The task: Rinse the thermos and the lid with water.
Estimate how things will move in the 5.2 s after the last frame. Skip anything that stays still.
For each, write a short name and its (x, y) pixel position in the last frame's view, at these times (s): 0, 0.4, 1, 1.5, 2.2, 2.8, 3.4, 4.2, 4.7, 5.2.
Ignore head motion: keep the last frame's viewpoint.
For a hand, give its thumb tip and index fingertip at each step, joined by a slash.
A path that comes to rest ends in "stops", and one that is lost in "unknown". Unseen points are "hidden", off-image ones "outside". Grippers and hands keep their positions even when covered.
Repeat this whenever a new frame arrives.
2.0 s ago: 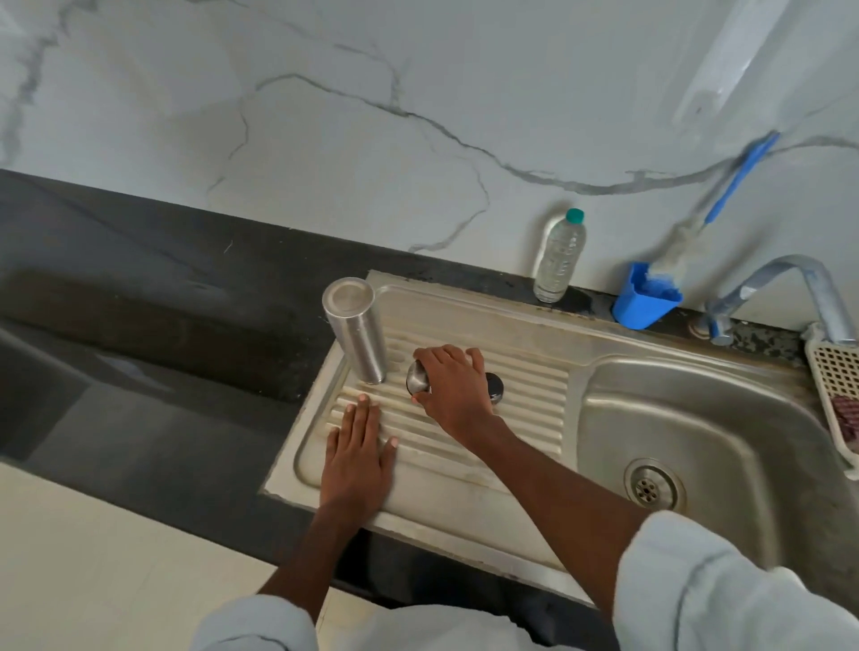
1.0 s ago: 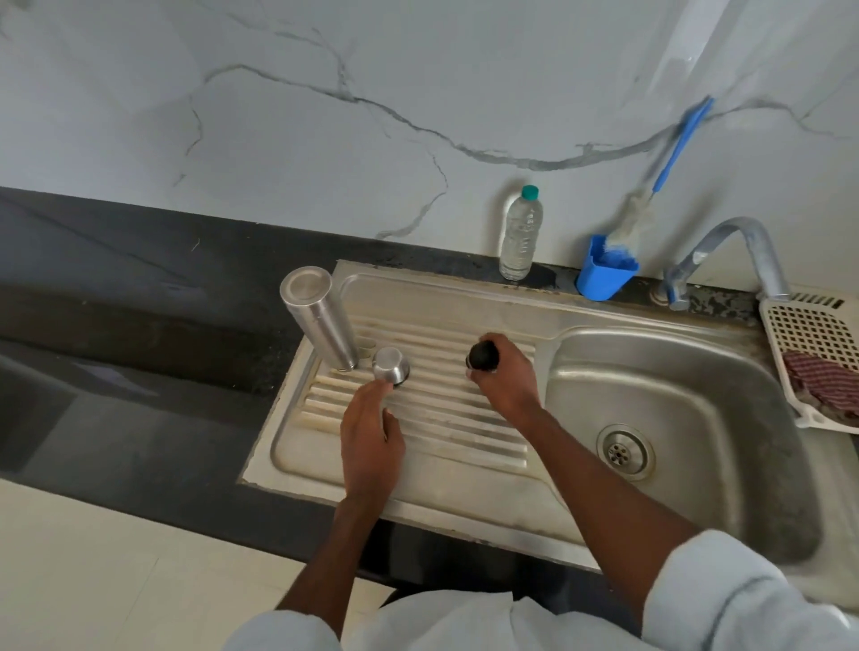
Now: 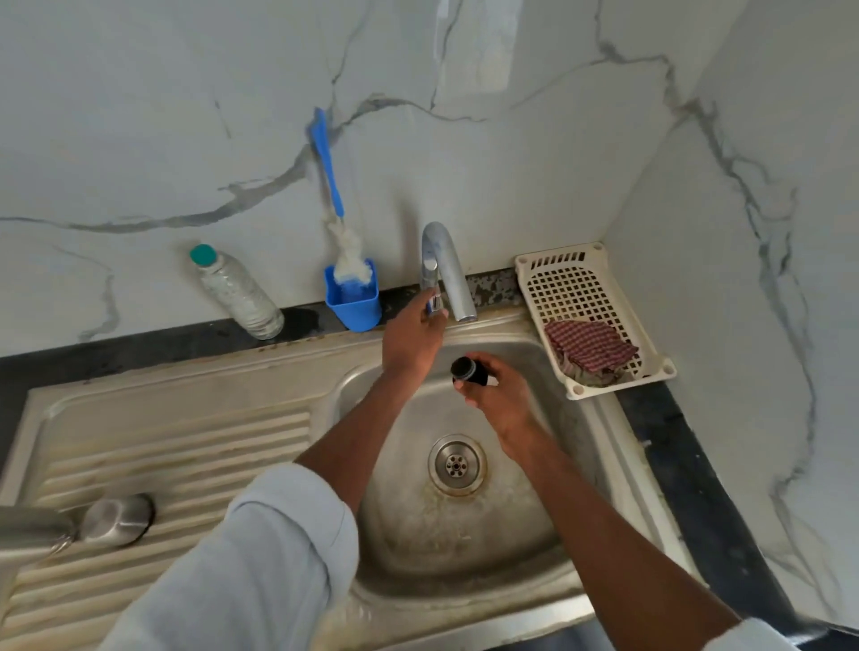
black thermos lid: (468, 370) (459, 384) (460, 378) (460, 389) (454, 404) (462, 390) (439, 390) (439, 385) (441, 378) (462, 398)
left hand: (437, 317)/(436, 298) (438, 305)/(442, 308) (439, 304)/(440, 306) (362, 412)/(352, 389) (364, 439)/(344, 424) (360, 436)/(323, 395) stops
right hand: (457, 386)/(465, 361) (449, 399)/(456, 375) (445, 397)/(453, 370) (446, 396)/(452, 378) (448, 421)/(450, 393) (457, 384)/(456, 383) (435, 372)/(435, 379) (436, 403)/(438, 372) (449, 368)/(429, 385) (463, 384)/(441, 399)

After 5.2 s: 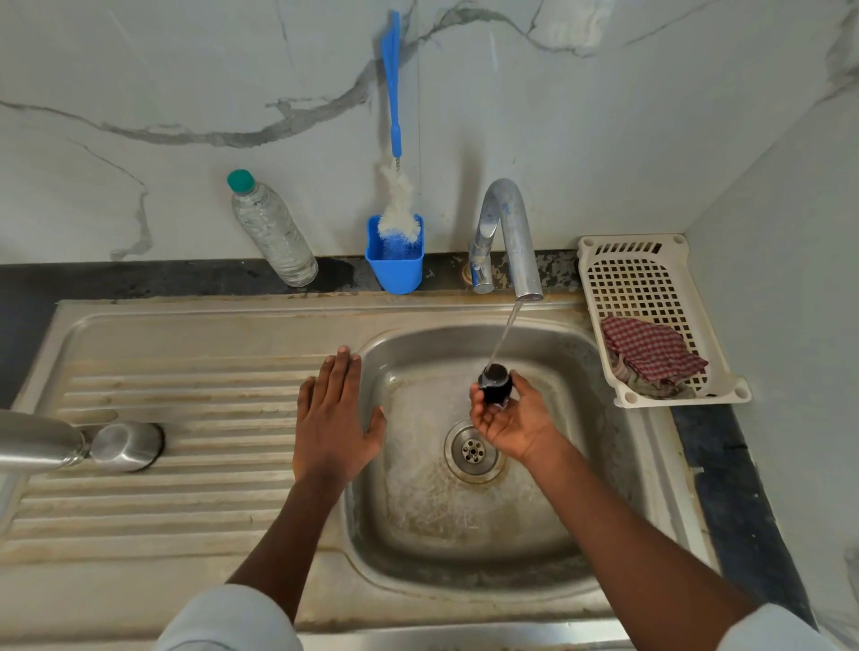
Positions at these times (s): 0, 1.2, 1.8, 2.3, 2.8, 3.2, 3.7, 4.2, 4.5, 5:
black thermos lid: (495, 384) (506, 366) (511, 368) (502, 360) (487, 376) (497, 375) (480, 385) (491, 344) (493, 366) (498, 366)
right hand: (498, 369)/(470, 380) (491, 390)/(492, 347) (495, 397)/(507, 355) (486, 380)/(492, 338) (492, 353)/(471, 370) (500, 360)/(468, 379) (497, 368)/(461, 386) (493, 346)/(488, 334) (501, 350)/(478, 359) (507, 352)/(481, 357)

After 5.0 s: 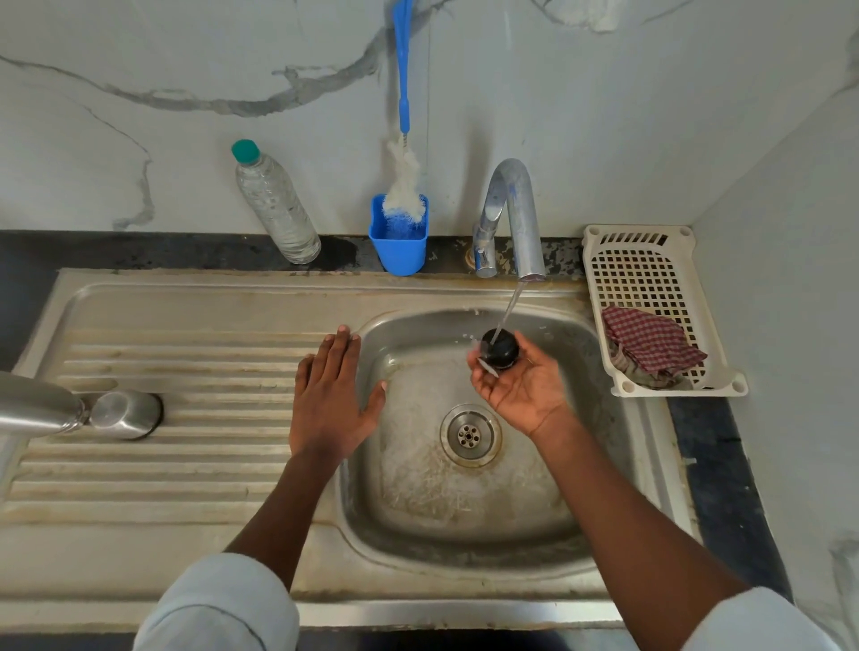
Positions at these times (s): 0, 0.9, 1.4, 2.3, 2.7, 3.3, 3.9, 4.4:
black thermos lid: (498, 350) (485, 340) (486, 345) (512, 394) (490, 426) (437, 451) (467, 446) (486, 442)
left hand: (380, 380)/(348, 336) (384, 378)/(349, 336) (382, 376)/(353, 339) (442, 297)/(455, 297) (386, 406)/(385, 394) (346, 473)/(314, 413) (353, 477)/(312, 412) (354, 479)/(312, 413)
right hand: (507, 336)/(481, 341) (501, 325)/(467, 343) (476, 364)/(487, 328) (490, 419)/(508, 405) (469, 445)/(478, 411) (423, 432)/(437, 420) (454, 436)/(446, 428) (464, 431)/(463, 428)

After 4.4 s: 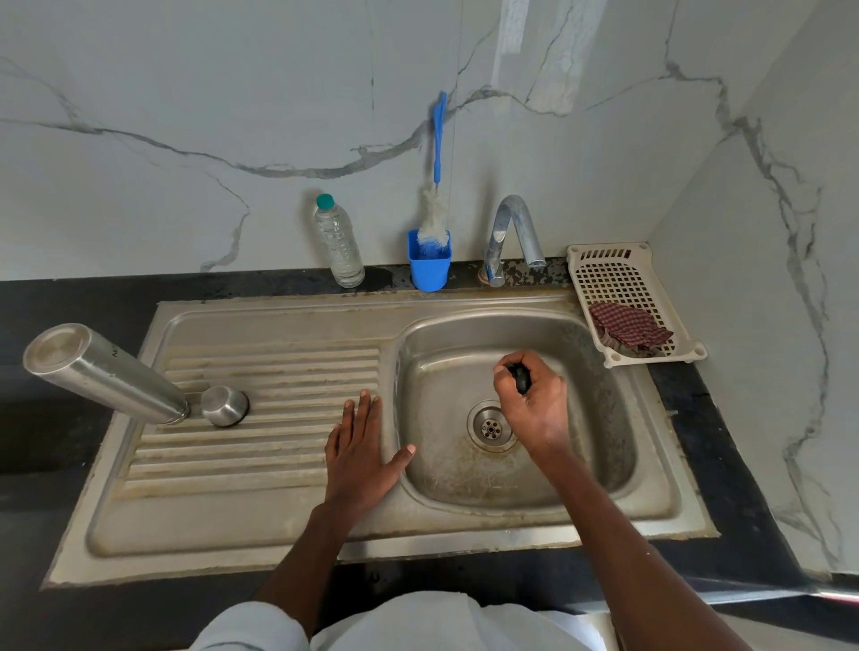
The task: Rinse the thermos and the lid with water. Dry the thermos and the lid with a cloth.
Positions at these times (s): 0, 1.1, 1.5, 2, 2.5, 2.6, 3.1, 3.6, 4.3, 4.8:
black thermos lid: (517, 378) (502, 335) (513, 327) (497, 343) (475, 392) (472, 413) (400, 403) (275, 398) stops
left hand: (410, 443)/(372, 394) (410, 444)/(374, 395) (410, 444)/(374, 395) (410, 445)/(376, 396) (405, 438)/(375, 394) (401, 434)/(376, 394) (286, 451)/(289, 431) (239, 474)/(240, 449) (251, 440)/(250, 423) (414, 396)/(424, 387)
right hand: (501, 372)/(499, 372) (498, 348)/(498, 331) (503, 348)/(503, 333) (488, 358)/(486, 341) (459, 413)/(467, 380) (455, 424)/(466, 390) (373, 424)/(387, 387) (266, 418)/(269, 383) (329, 432)/(326, 422) (480, 418)/(476, 380)

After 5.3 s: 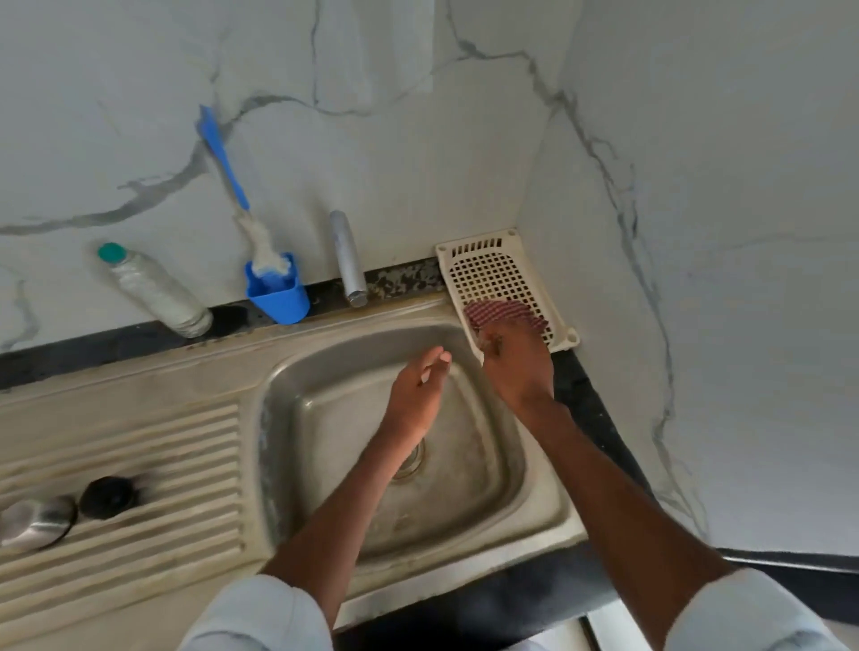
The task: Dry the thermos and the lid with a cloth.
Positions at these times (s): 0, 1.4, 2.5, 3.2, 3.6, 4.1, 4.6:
red checked cloth: (503, 321) (389, 417) (196, 442) (242, 414) (250, 411) (235, 403) (235, 411)
left hand: (449, 356)/(448, 350) (339, 392)/(362, 393) (137, 451)/(151, 439) (192, 408)/(196, 377) (215, 407)/(224, 378) (199, 430)/(194, 401) (174, 422)/(194, 399)
right hand: (491, 349)/(484, 340) (373, 358)/(376, 369) (180, 452)/(169, 426) (215, 366)/(214, 360) (221, 362)/(243, 377) (257, 417)/(232, 409) (247, 379)/(211, 375)

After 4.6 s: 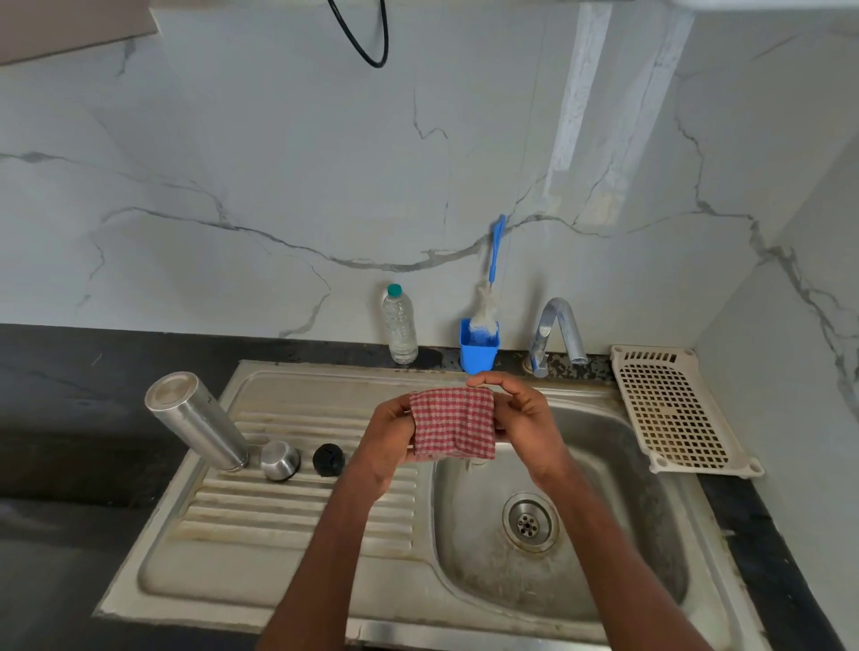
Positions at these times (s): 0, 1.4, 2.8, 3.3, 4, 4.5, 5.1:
steel thermos: (197, 420) (197, 420) (399, 377) (428, 409) (406, 417) (408, 411) (434, 410)
red checked cloth: (454, 423) (369, 455) (494, 453) (449, 432) (395, 458) (414, 391) (428, 350)
left hand: (423, 413)/(439, 402) (292, 437)/(305, 444) (426, 406)/(399, 375) (404, 372)/(443, 391) (381, 377)/(433, 396) (381, 369)/(429, 372) (385, 357)/(434, 358)
right hand: (492, 397)/(471, 386) (360, 456)/(356, 449) (495, 449)/(494, 445) (442, 453)/(438, 398) (386, 469)/(390, 405) (397, 409)/(413, 351) (411, 362)/(426, 316)

